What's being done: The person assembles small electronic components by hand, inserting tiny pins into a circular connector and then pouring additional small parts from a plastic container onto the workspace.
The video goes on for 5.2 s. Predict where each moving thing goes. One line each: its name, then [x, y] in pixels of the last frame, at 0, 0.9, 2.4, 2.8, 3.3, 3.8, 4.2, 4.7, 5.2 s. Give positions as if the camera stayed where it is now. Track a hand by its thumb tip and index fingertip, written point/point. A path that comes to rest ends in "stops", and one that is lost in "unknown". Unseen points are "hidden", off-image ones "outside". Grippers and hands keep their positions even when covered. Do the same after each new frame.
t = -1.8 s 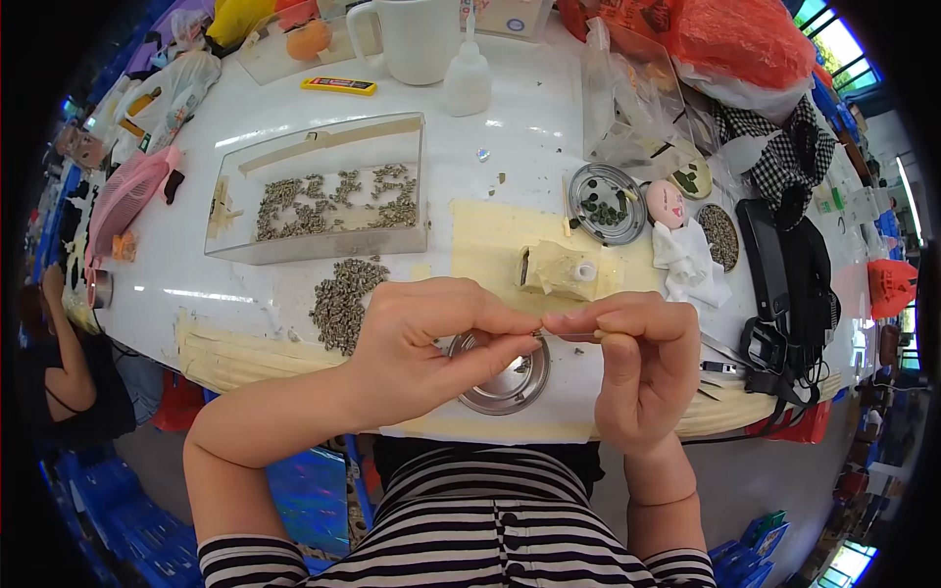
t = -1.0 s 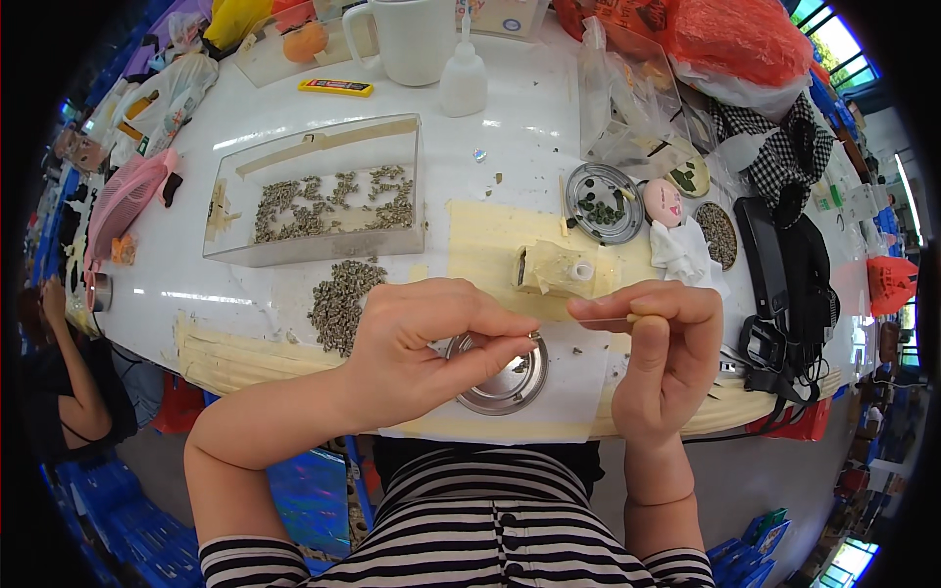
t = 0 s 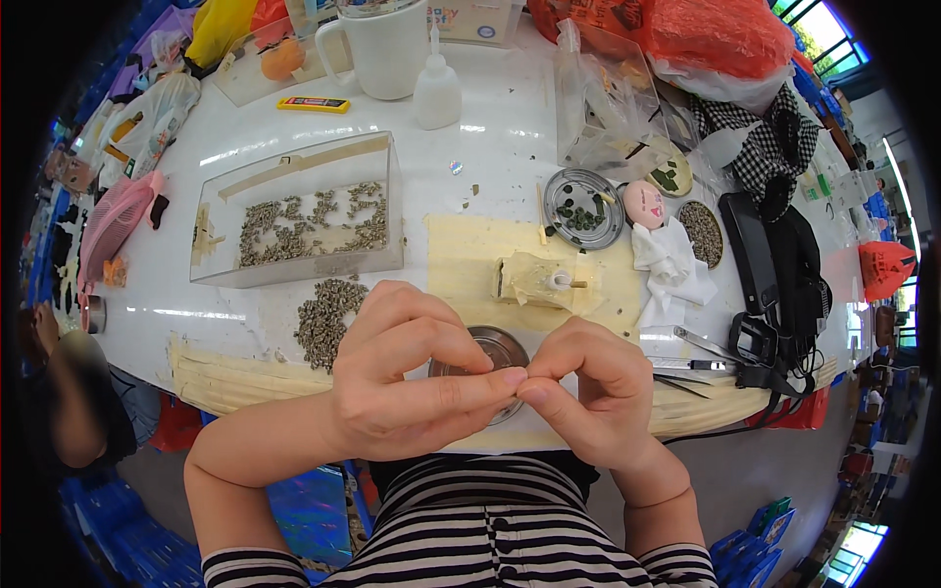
small metal jewelry piece: [520, 387] [515, 372] [516, 379] [509, 366] [519, 379] [506, 364] [518, 375] [509, 361] [515, 372]
left hand: [492, 390]/[519, 377] [487, 376]/[511, 365] [488, 382]/[512, 371] [484, 370]/[502, 354] [491, 386]/[519, 369] [477, 363]/[500, 349] [490, 381]/[518, 363] [478, 364]/[501, 350] [479, 371]/[507, 364]
right hand: [511, 388]/[521, 378] [511, 381]/[521, 361] [508, 389]/[519, 367] [508, 385]/[519, 361] [507, 393]/[512, 375] [506, 386]/[515, 359] [507, 388]/[514, 368] [509, 379]/[521, 356] [510, 383]/[526, 368]

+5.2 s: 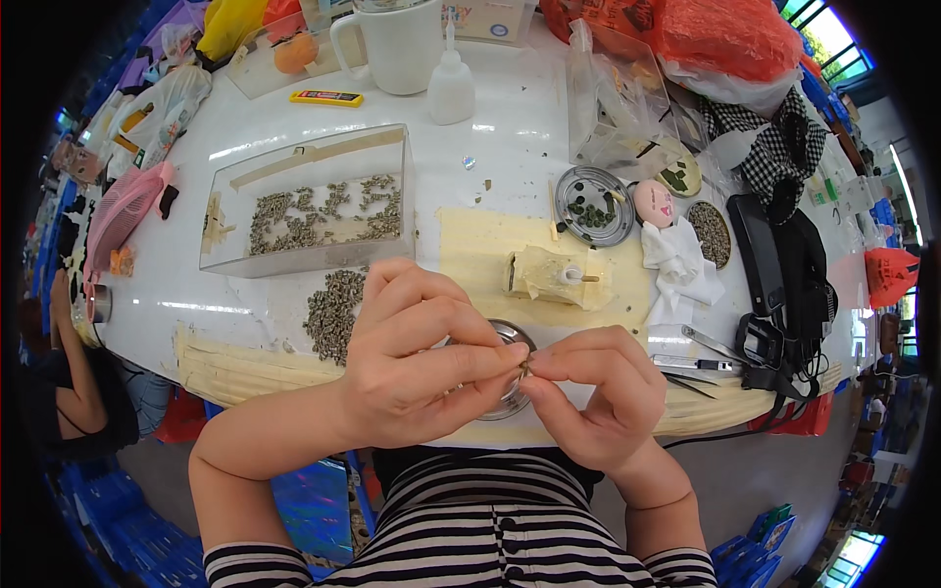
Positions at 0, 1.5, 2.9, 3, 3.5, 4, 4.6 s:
right hand: [520, 376]/[536, 361] [515, 371]/[522, 349] [520, 381]/[532, 358] [521, 377]/[530, 351] [512, 378]/[520, 352] [520, 380]/[534, 363] [519, 384]/[526, 367]

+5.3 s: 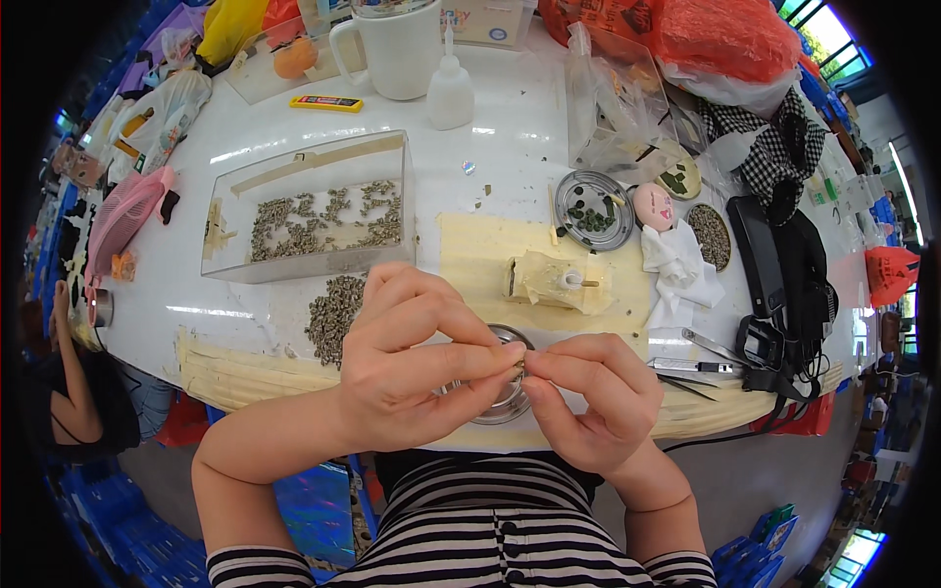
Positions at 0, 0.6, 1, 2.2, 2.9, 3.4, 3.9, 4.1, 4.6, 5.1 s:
small metal jewelry piece: [522, 365] [529, 378] [535, 388] [516, 335] [515, 338] [531, 380] [524, 362] [522, 355] [526, 350] [527, 358]
thin needle applicator with tan handle: [588, 282] [588, 282] [588, 282] [625, 316] [596, 282] stops
left hand: [489, 368]/[515, 352] [506, 382]/[530, 369] [503, 388]/[533, 377] [491, 346]/[503, 330] [491, 346]/[503, 330] [498, 387]/[527, 371] [494, 363]/[516, 352] [491, 358]/[510, 344] [494, 359]/[517, 343] [495, 365]/[520, 347]
right hand: [522, 379]/[530, 356] [519, 381]/[528, 365] [523, 393]/[536, 382] [620, 312]/[635, 306] [601, 286]/[617, 276] [527, 383]/[530, 378] [537, 377]/[525, 356] [537, 368]/[528, 338] [547, 361]/[540, 331] [535, 371]/[526, 347]

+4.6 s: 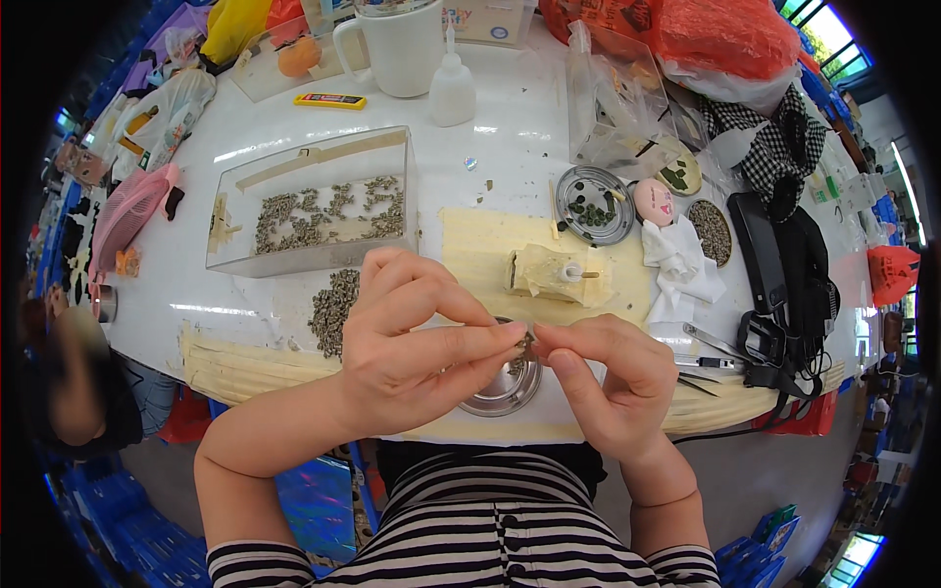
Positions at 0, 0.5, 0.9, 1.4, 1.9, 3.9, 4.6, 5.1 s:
small metal jewelry piece: [526, 343] [527, 350] [530, 344] [537, 360] [532, 360] hidden hidden hidden
left hand: [495, 352]/[517, 335] [496, 357]/[521, 338] [498, 350]/[524, 333] [509, 370]/[532, 350] [505, 366]/[531, 349] [514, 392]/[527, 382] [512, 388]/[523, 378] [518, 393]/[533, 380]
right hand: [548, 354]/[540, 323] [536, 364]/[526, 339] [538, 364]/[528, 339] [535, 369]/[528, 354] [534, 365]/[538, 354] outside outside [624, 266]/[629, 218]

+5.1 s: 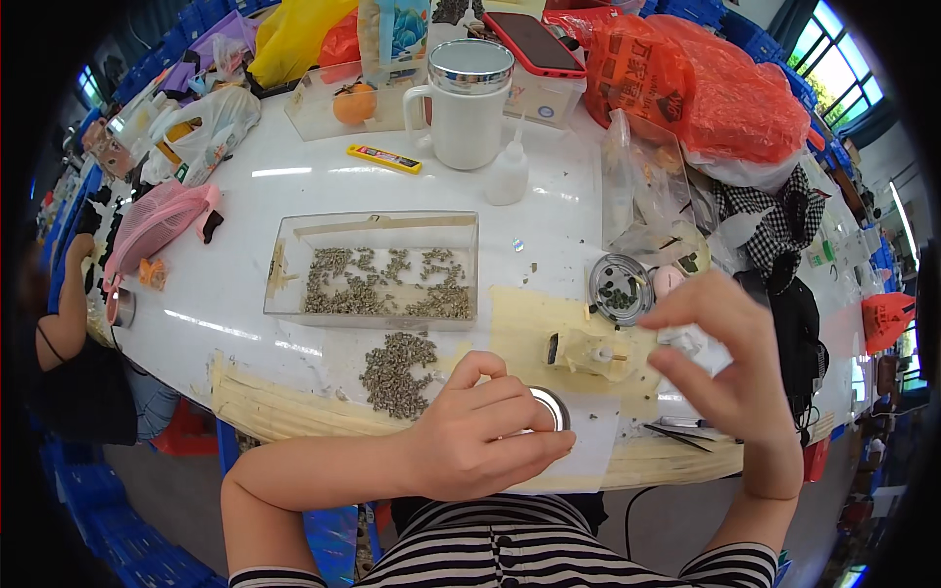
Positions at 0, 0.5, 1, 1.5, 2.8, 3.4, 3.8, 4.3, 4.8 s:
small metal jewelry piece: hidden hidden hidden hidden hidden hidden [588, 383] [571, 405] [575, 406]
left hand: [552, 449]/[569, 440] [540, 440]/[569, 430] [537, 425]/[544, 419] [481, 395]/[501, 382] [415, 406]/[418, 400] [435, 395]/[434, 390] [570, 399]/[566, 386] [541, 425]/[563, 415] [558, 420]/[577, 396]
right hand: [651, 355]/[659, 317] [568, 442]/[564, 423] [600, 422]/[606, 413] [609, 416]/[614, 411] [590, 414]/[597, 410] [606, 429]/[613, 423] [592, 399]/[587, 382] [573, 411]/[560, 412] [588, 400]/[577, 411]

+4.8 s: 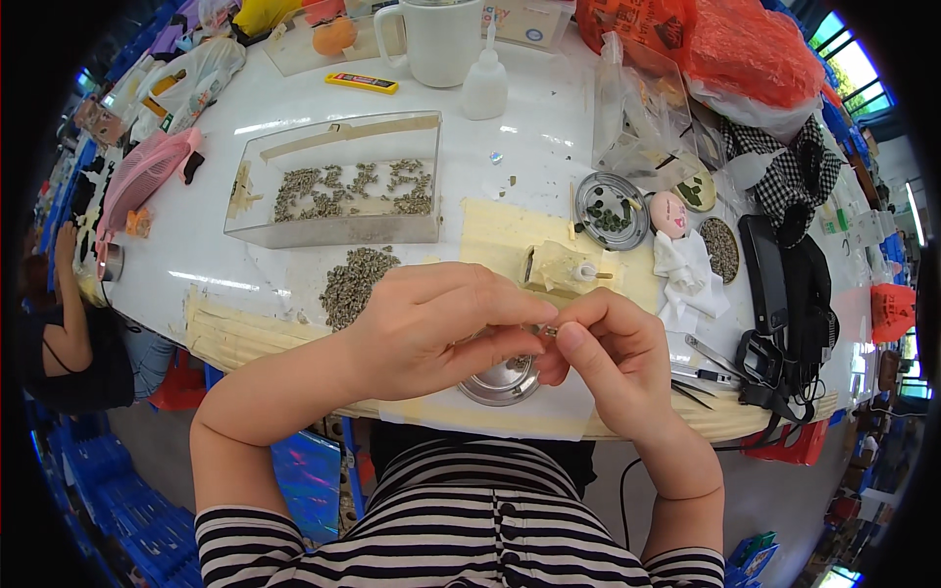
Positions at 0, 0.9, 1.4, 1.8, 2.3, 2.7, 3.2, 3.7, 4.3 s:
left hand: [528, 348]/[547, 316] [518, 335]/[535, 314] [514, 330]/[530, 316] [515, 331]/[530, 314] [514, 330]/[530, 317] [521, 336]/[538, 317] [523, 341]/[541, 314] [518, 331]/[541, 309] [518, 340]/[556, 317]
right hand: [563, 324]/[551, 338] [547, 332]/[558, 314] [550, 333]/[560, 316] [553, 338]/[558, 318] [551, 332]/[561, 323] [552, 333]/[559, 326] [544, 337]/[544, 330] [547, 336]/[539, 324] [546, 340]/[531, 329]

